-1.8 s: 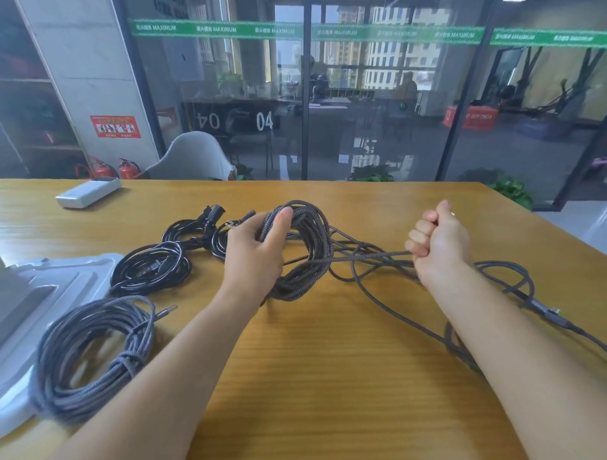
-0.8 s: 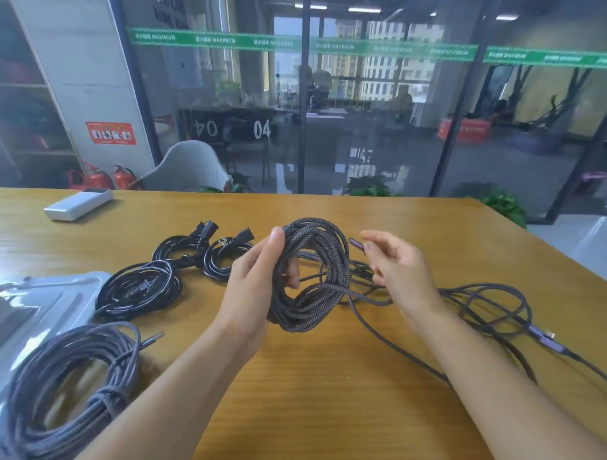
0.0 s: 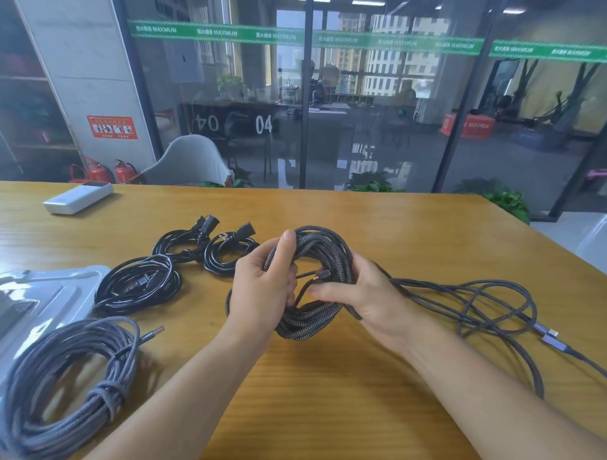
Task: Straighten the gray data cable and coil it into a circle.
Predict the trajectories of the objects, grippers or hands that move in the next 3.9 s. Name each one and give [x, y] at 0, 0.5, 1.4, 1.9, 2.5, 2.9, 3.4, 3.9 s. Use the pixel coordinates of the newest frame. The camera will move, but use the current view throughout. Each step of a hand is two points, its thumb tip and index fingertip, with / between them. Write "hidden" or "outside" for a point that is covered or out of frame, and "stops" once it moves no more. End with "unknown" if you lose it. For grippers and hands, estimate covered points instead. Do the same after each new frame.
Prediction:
gray braided data cable: [315, 283] [313, 284] [302, 279] [320, 276] [310, 268] [310, 268] [312, 270] [312, 278]
left hand: [292, 230]/[296, 267] [297, 235]/[310, 264] [279, 226]/[283, 262] [295, 221]/[292, 255] [273, 217]/[275, 252] [276, 218]/[279, 257] [281, 222]/[282, 261] [279, 225]/[284, 257]
right hand: [309, 293]/[306, 257] [317, 264]/[337, 229] [358, 214]/[355, 240] [443, 179]/[432, 208] [350, 230]/[353, 237] [353, 237]/[352, 239] [358, 238]/[355, 217] [350, 251]/[341, 237]

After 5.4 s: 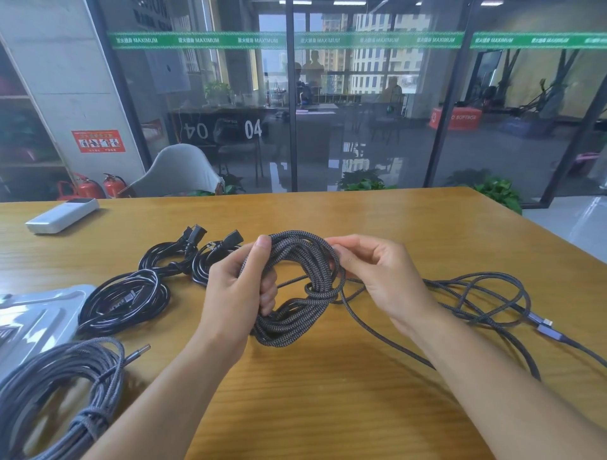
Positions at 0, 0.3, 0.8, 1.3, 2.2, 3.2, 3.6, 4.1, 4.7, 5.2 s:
gray braided data cable: [301, 288] [293, 288] [298, 289] [286, 287] [288, 291] [308, 293] [303, 297] [310, 293] [310, 289] [304, 294]
left hand: [266, 235]/[267, 272] [259, 235]/[262, 273] [270, 236]/[275, 275] [262, 232]/[272, 268] [266, 233]/[270, 273] [296, 277]/[294, 250] [291, 272]/[279, 246] [308, 286]/[296, 258] [309, 281]/[301, 259] [311, 278]/[305, 261]
right hand: [337, 250]/[325, 241] [329, 255]/[323, 241] [328, 247]/[327, 239] [328, 245]/[317, 237] [330, 251]/[325, 240] [323, 243]/[315, 234] [317, 247]/[308, 241] [326, 241]/[319, 238] [333, 236]/[321, 231] [325, 242]/[313, 235]

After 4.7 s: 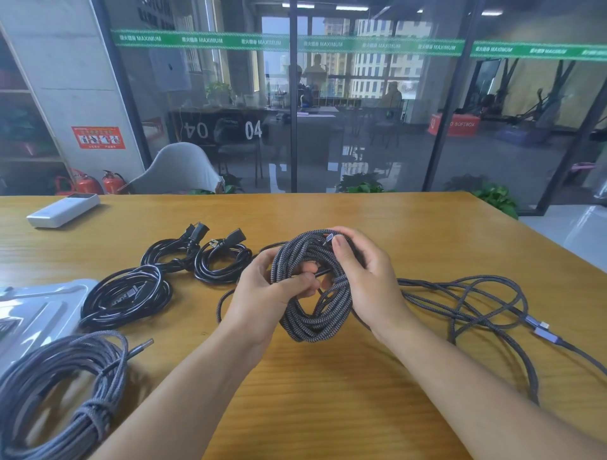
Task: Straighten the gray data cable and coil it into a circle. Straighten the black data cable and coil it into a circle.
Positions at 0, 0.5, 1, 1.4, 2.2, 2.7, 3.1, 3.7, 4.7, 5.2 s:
gray braided data cable: [315, 285] [310, 291] [312, 289] [315, 282] [251, 257] [225, 280] [247, 276] [205, 295] stops
black data cable: [448, 299] [448, 299] [448, 299] [448, 299] [448, 299] [427, 279] [425, 281] [433, 278] [418, 254] [407, 261]
left hand: [312, 279]/[304, 257] [314, 276]/[308, 259] [317, 279]/[305, 252] [308, 263]/[293, 235] [209, 224]/[227, 218] [187, 247]/[206, 243] [272, 259]/[255, 240] [341, 284]/[328, 241] [431, 323]/[411, 280] [348, 280]/[352, 275]
right hand: [337, 235]/[325, 230] [329, 240]/[317, 234] [335, 237]/[321, 234] [324, 249]/[325, 228] [295, 295]/[288, 255] [353, 271]/[338, 251] [339, 283]/[319, 261] [403, 274]/[395, 246] [411, 254]/[403, 243] [427, 266]/[417, 259]

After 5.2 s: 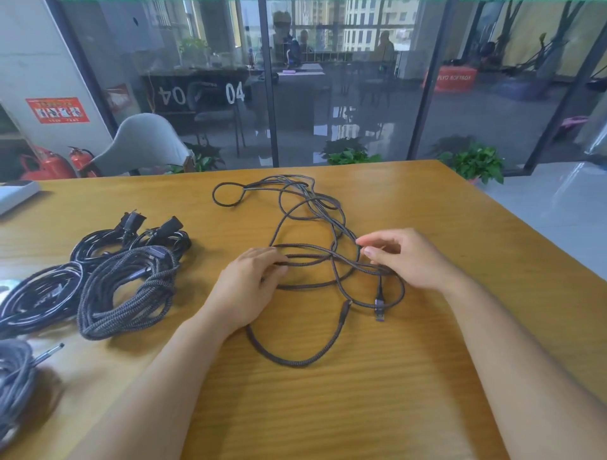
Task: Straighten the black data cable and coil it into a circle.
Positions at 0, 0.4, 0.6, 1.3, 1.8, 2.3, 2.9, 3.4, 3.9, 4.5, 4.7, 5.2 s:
black data cable: [322, 254] [319, 257] [316, 262] [317, 260] [316, 252] [305, 261] [297, 259] [302, 264] [318, 263] [330, 254] [327, 250] [329, 243]
left hand: [283, 268]/[289, 262] [250, 269]/[271, 244] [273, 258]/[280, 244] [311, 280]/[316, 268] [293, 300]/[315, 258] [299, 274]/[298, 244] [304, 281]/[303, 250] [311, 283]/[310, 255] [271, 255]/[261, 254] [253, 256]/[242, 231] [264, 264]/[270, 254] [303, 281]/[323, 278]
right hand: [365, 249]/[355, 242] [364, 276]/[350, 262] [386, 272]/[367, 260] [360, 256]/[354, 262] [380, 240]/[374, 244] [350, 272]/[338, 265] [342, 277]/[303, 264] [320, 288]/[326, 281] [369, 252]/[354, 256] [350, 269]/[338, 270] [351, 260]/[346, 266] [323, 269]/[314, 268]

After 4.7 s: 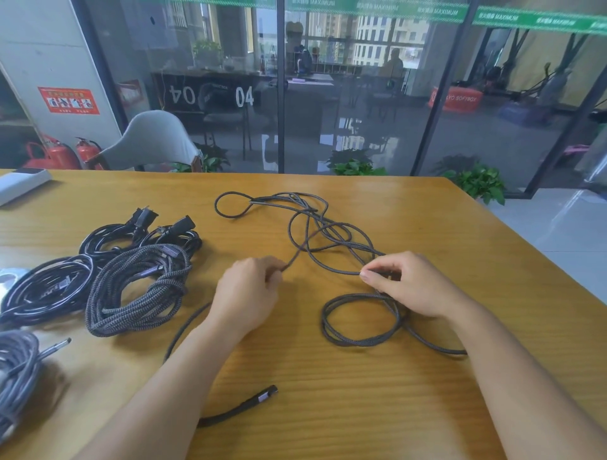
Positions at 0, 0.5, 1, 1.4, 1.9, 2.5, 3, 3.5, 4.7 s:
black data cable: [346, 261] [348, 254] [381, 258] [374, 251] [359, 244] [360, 252] [351, 249] [338, 254] [356, 254]
left hand: [276, 269]/[282, 260] [315, 290]/[335, 288] [291, 274]/[285, 249] [307, 275]/[313, 246] [309, 264]/[312, 239] [314, 253]/[322, 250] [308, 262]/[317, 237] [306, 252]/[304, 251] [223, 224]/[242, 227]
right hand: [364, 272]/[359, 277] [336, 279]/[326, 278] [404, 275]/[385, 283] [365, 294]/[363, 286] [343, 270]/[332, 253] [370, 267]/[363, 257] [343, 264]/[334, 261] [347, 261]/[336, 254] [356, 256]/[355, 246]

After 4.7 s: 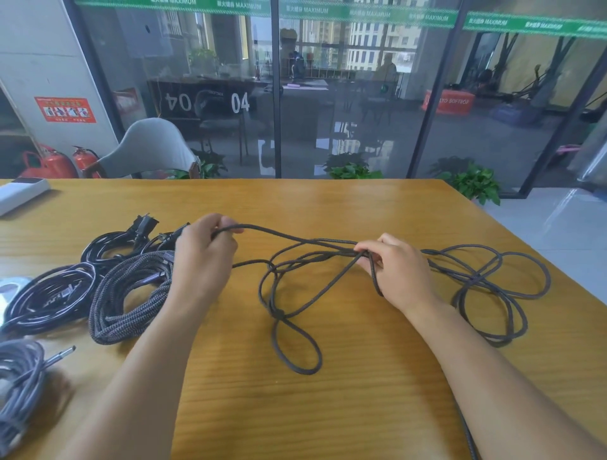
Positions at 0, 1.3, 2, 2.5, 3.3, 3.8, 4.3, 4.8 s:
black data cable: [356, 256] [385, 274] [417, 277] [410, 275] [393, 276] [414, 270] [411, 278] [420, 277]
left hand: [224, 230]/[242, 232] [271, 257]/[257, 274] [260, 289]/[270, 275] [252, 274]/[269, 277] [291, 281]/[296, 275] [245, 254]/[262, 256] [301, 264]/[301, 268] [249, 254]/[243, 228]
right hand: [355, 258]/[354, 249] [296, 300]/[294, 285] [348, 249]/[349, 256] [332, 245]/[325, 230] [308, 289]/[287, 279] [353, 261]/[342, 254] [325, 269]/[322, 263] [351, 276]/[342, 256]

